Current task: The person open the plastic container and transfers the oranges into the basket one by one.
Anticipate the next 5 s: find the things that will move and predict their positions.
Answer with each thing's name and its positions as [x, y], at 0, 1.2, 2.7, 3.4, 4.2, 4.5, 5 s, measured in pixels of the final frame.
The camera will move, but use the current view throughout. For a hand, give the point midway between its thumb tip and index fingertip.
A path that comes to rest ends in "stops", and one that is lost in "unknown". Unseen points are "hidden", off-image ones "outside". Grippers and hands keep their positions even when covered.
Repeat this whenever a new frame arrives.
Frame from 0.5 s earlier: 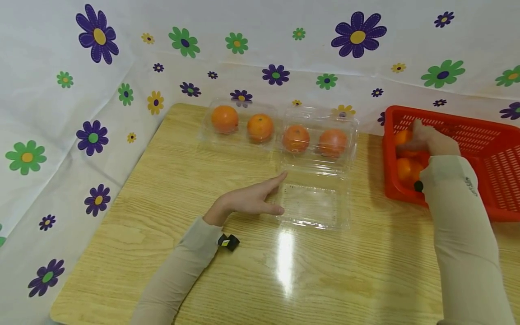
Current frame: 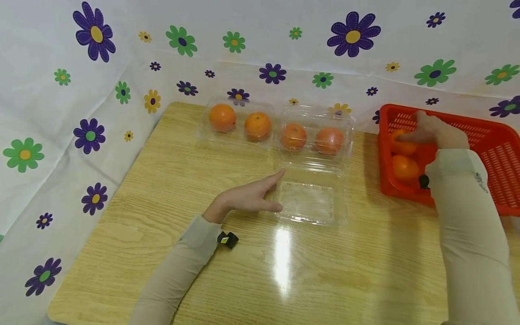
clear plastic clamshell container: [310, 175] [310, 175] [304, 196] [302, 211] [305, 206] [307, 205] [308, 201]
left hand: [274, 185] [275, 184] [268, 178] [266, 190] [268, 187] [268, 185] [266, 177]
right hand: [389, 128] [359, 127] [329, 160] [326, 175] [326, 174] [328, 173] [331, 171]

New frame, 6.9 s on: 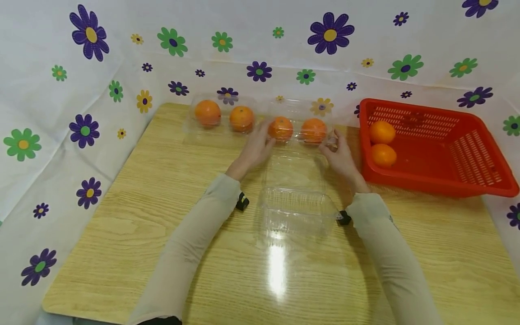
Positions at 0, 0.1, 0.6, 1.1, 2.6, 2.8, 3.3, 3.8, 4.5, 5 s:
clear plastic clamshell container: [297, 127] [298, 127] [298, 127] [299, 127] [299, 126] [299, 126] [298, 126] [300, 127] [301, 121] [302, 118]
right hand: [316, 139] [316, 139] [316, 139] [316, 137] [317, 138] [317, 138] [317, 138] [317, 128] [323, 103] [327, 89]

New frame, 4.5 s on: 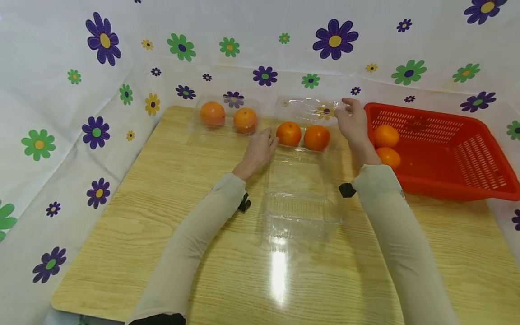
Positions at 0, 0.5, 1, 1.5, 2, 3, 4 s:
right hand: [327, 107] [331, 93] [331, 115] [330, 111] [332, 108] [305, 136] [301, 135]

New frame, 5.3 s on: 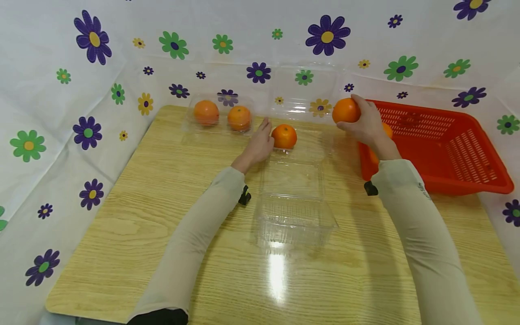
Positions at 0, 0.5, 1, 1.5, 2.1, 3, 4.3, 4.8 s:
orange: [346, 112] [356, 111] [368, 112] [376, 115] [388, 122] [403, 141] [402, 148] [403, 148]
right hand: [331, 111] [342, 110] [353, 111] [361, 115] [370, 120] [387, 140] [386, 151] [389, 150]

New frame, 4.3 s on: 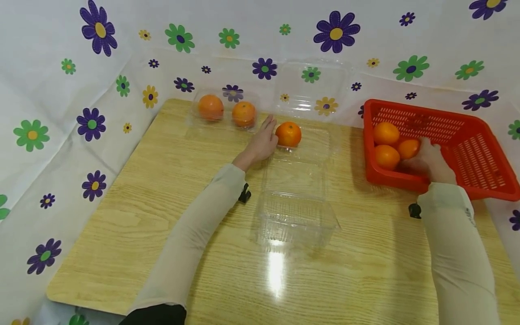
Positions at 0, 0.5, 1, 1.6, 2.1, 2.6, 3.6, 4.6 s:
right hand: [393, 152] [396, 151] [393, 150] [392, 137] [359, 117] [323, 132] [302, 130] [283, 132]

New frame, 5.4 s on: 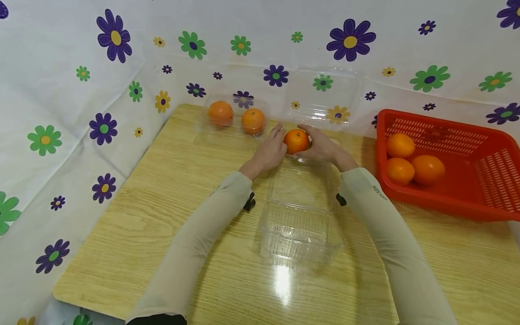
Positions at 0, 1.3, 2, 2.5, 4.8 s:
orange: [297, 142] [320, 131] [355, 121] [391, 120] hidden
right hand: [286, 142] [307, 133] [339, 120] [374, 119] unknown

